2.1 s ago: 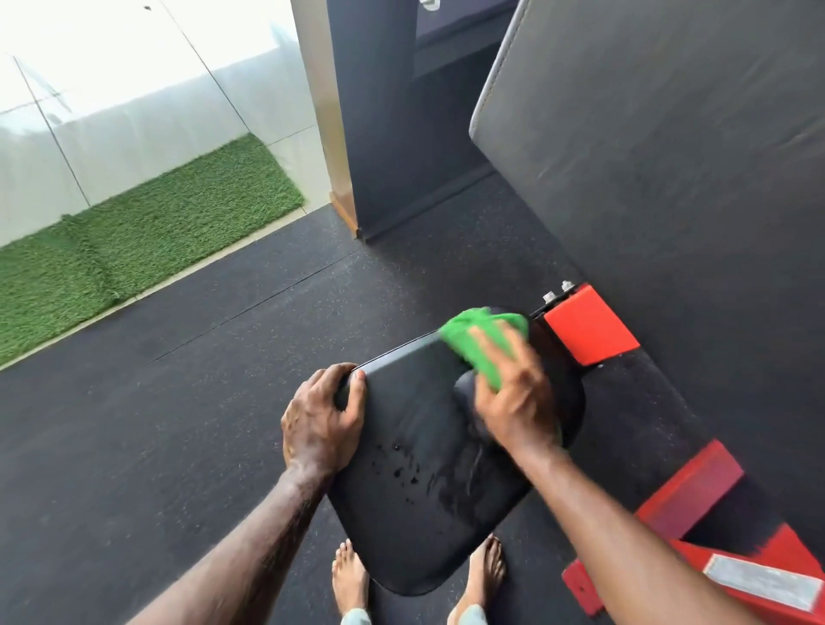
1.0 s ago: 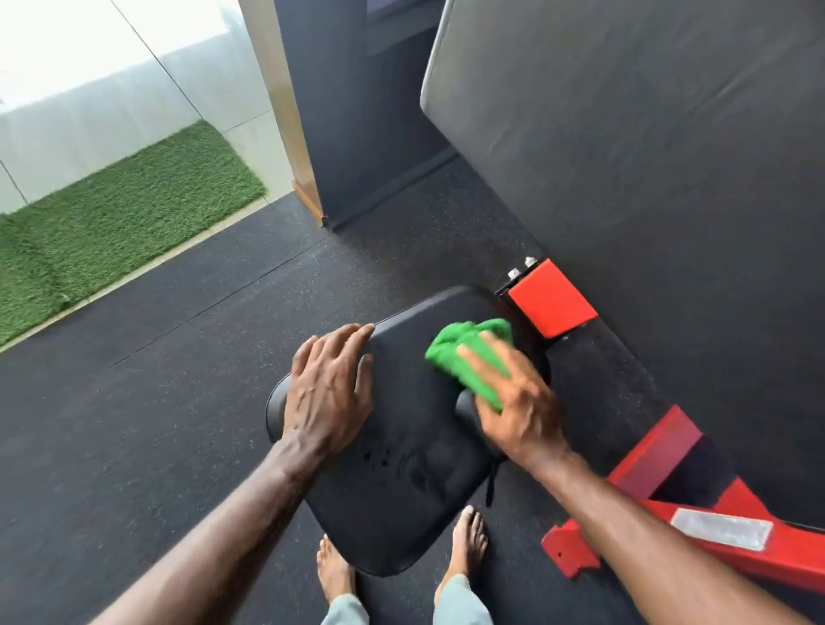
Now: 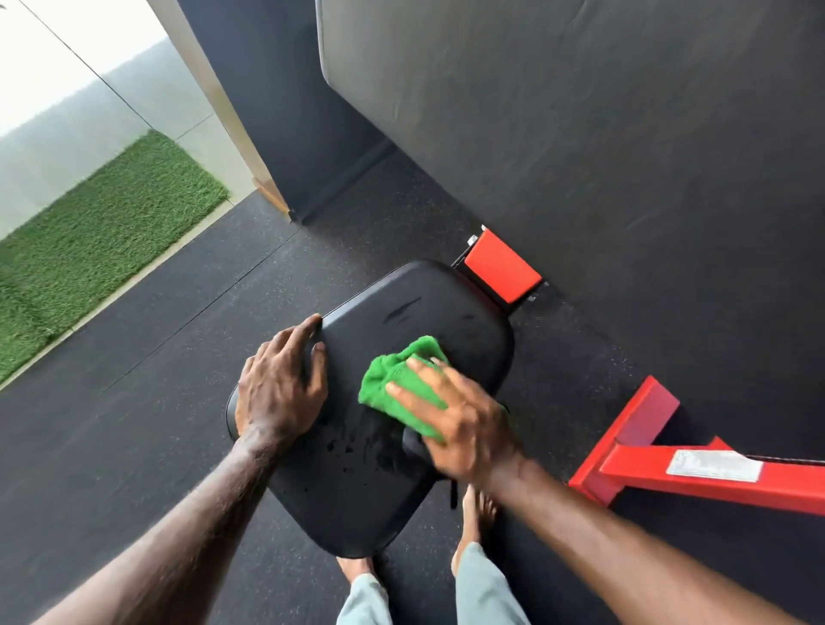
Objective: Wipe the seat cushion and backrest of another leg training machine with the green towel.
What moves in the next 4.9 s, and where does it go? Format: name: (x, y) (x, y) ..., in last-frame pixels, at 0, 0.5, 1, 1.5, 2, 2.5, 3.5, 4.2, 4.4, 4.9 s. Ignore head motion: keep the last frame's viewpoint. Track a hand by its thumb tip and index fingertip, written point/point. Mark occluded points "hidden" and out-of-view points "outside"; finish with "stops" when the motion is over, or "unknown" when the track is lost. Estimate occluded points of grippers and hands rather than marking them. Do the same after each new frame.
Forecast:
green towel with dark gray backing: (410, 388) (445, 411) (316, 465) (342, 391) (299, 457) (347, 433) (288, 443) (297, 482) (299, 480) (335, 419)
left hand: (319, 348)/(315, 317) (263, 361)/(262, 370) (256, 364)/(275, 376) (261, 368)/(272, 370) (256, 368)/(279, 362) (246, 372)/(268, 359) (260, 374)/(264, 374) (254, 374)/(262, 373) (250, 372)/(265, 363) (251, 370)/(263, 364)
right hand: (414, 412)/(396, 377) (440, 444)/(442, 397) (336, 505)/(291, 467) (328, 428)/(309, 378) (321, 479)/(282, 455) (359, 478)/(330, 429) (282, 481)/(249, 444) (309, 508)/(268, 495) (295, 526)/(263, 503) (328, 447)/(313, 416)

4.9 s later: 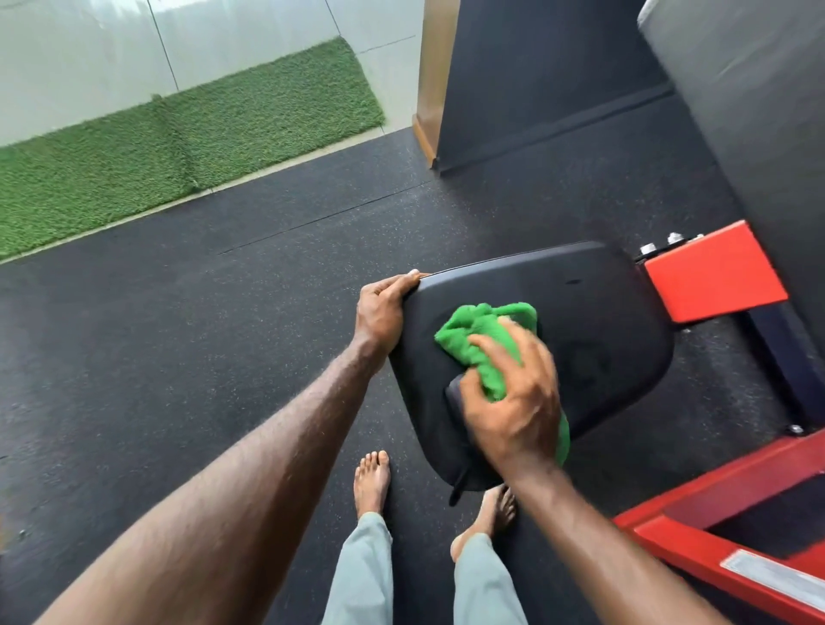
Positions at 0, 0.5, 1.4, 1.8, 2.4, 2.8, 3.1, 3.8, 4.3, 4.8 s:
green towel with dark gray backing: (490, 350) (455, 313) (505, 302) (572, 274) (557, 326) (543, 368) (495, 408) (525, 362) (451, 417) (476, 328)
left hand: (415, 276)/(426, 276) (414, 276)/(427, 278) (457, 277)/(454, 273) (455, 281)/(452, 273) (455, 275)/(453, 269) (460, 274)/(458, 270) (444, 274)/(447, 270) (401, 309)/(396, 287) (390, 322)/(397, 291) (385, 327)/(397, 294)
right hand: (473, 373)/(470, 339) (450, 336)/(445, 301) (481, 319)/(477, 286) (564, 293)/(566, 260) (548, 351)/(548, 316) (538, 394)/(544, 356) (488, 439)/(486, 399) (513, 386)/(528, 350) (435, 445)/(424, 411) (449, 345)/(454, 309)

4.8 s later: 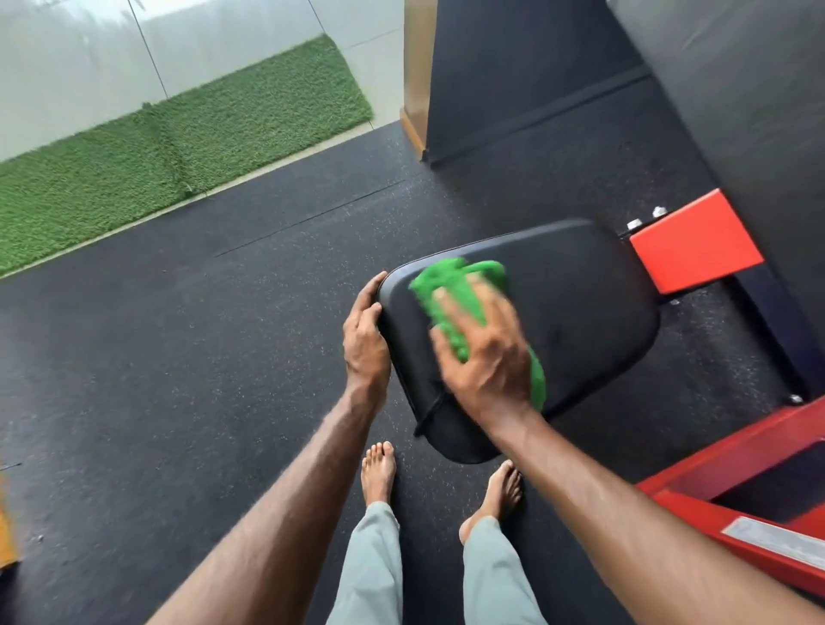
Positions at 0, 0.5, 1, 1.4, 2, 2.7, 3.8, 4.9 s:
green towel with dark gray backing: (465, 307) (454, 258) (443, 278) (493, 283) (529, 267) (480, 347) (578, 290) (800, 618)
left hand: (378, 311)/(388, 279) (377, 305)/(390, 281) (375, 299)/(380, 274) (423, 294)/(412, 256) (432, 292)/(419, 257) (421, 289)/(420, 253) (422, 295)/(423, 259) outside
right hand: (440, 324)/(443, 289) (444, 280)/(447, 244) (426, 302)/(424, 267) (488, 306)/(486, 271) (512, 288)/(520, 255) (455, 377)/(449, 343) (558, 304)/(579, 272) outside

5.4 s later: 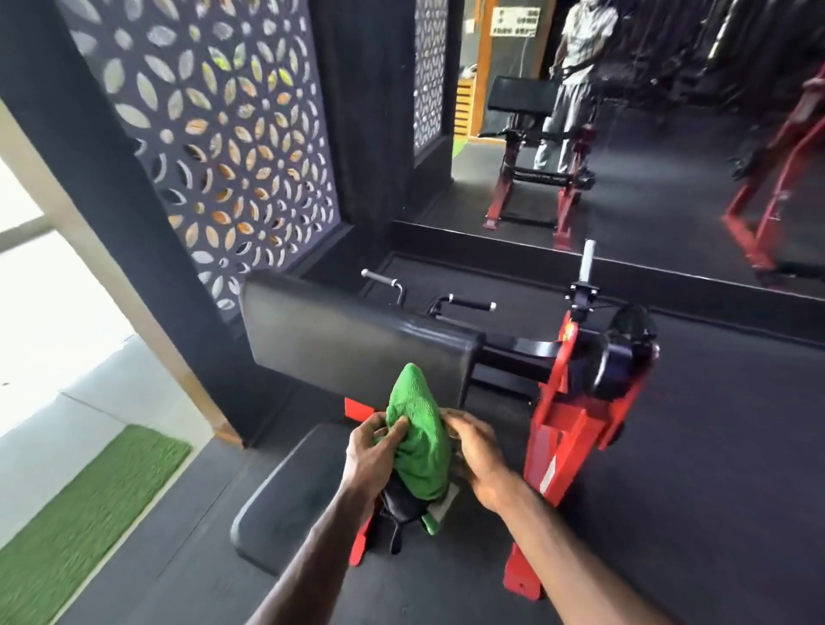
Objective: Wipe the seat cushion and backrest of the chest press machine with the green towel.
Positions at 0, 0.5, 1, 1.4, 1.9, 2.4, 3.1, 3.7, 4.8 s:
green towel with dark gray backing: (418, 442) (585, 439) outside outside outside outside outside outside outside
left hand: (407, 426)/(406, 430) (571, 411)/(582, 421) outside outside outside outside outside outside outside
right hand: (440, 418)/(431, 418) (598, 419)/(603, 427) outside outside outside outside outside outside outside

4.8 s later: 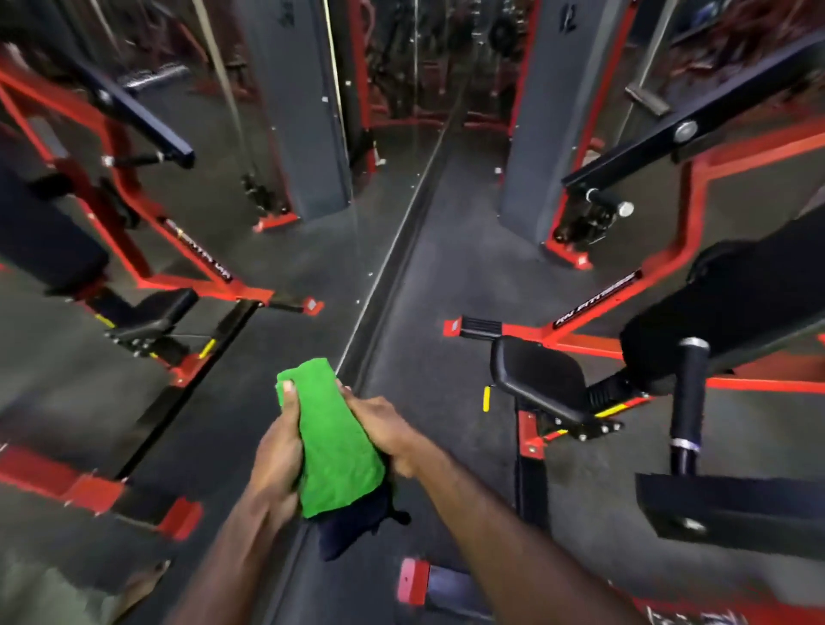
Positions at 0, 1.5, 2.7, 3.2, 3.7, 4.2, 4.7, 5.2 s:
green towel with dark gray backing: (330, 445) (595, 214) (786, 208) (811, 195) outside outside outside outside
left hand: (297, 387)/(343, 399) (624, 192)/(621, 211) outside outside outside outside outside outside
right hand: (334, 388)/(332, 429) (608, 197)/(610, 211) (814, 179)/outside outside outside outside outside outside

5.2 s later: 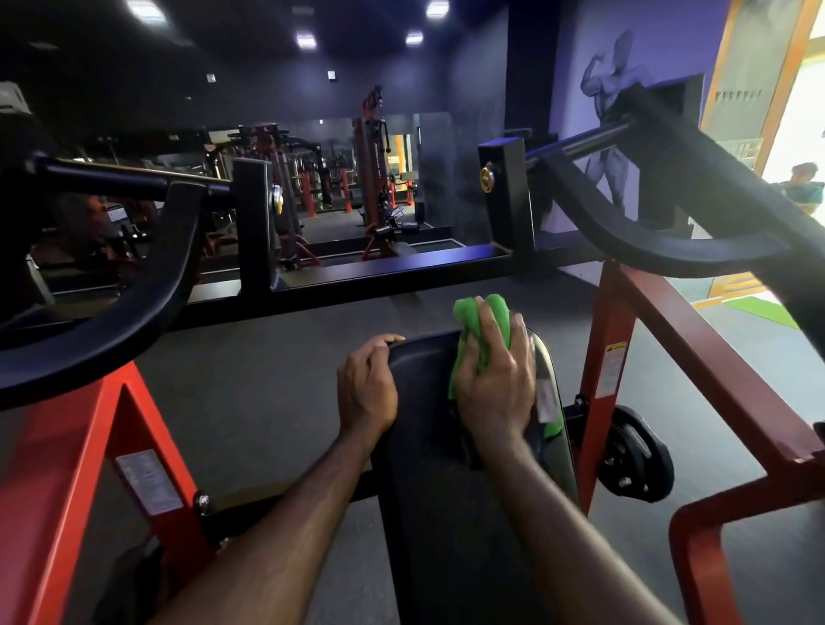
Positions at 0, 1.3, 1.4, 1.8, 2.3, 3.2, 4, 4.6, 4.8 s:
green towel with dark gray backing: (490, 357) (518, 395) (446, 422) (450, 419) (544, 402) (534, 473) (473, 397) (424, 341) (462, 339)
left hand: (378, 346)/(403, 342) (377, 348)/(402, 341) (377, 348)/(401, 342) (376, 347)/(399, 341) (381, 341)/(402, 337) (389, 347)/(402, 343) (385, 349)/(402, 341) (386, 349)/(397, 360) (384, 347)/(392, 334)
right hand: (474, 342)/(483, 302) (500, 400)/(518, 353) (434, 441)/(422, 384) (450, 447)/(418, 399) (523, 403)/(549, 359) (513, 471)/(541, 427) (469, 417)/(458, 363) (398, 334)/(395, 304) (418, 313)/(427, 304)

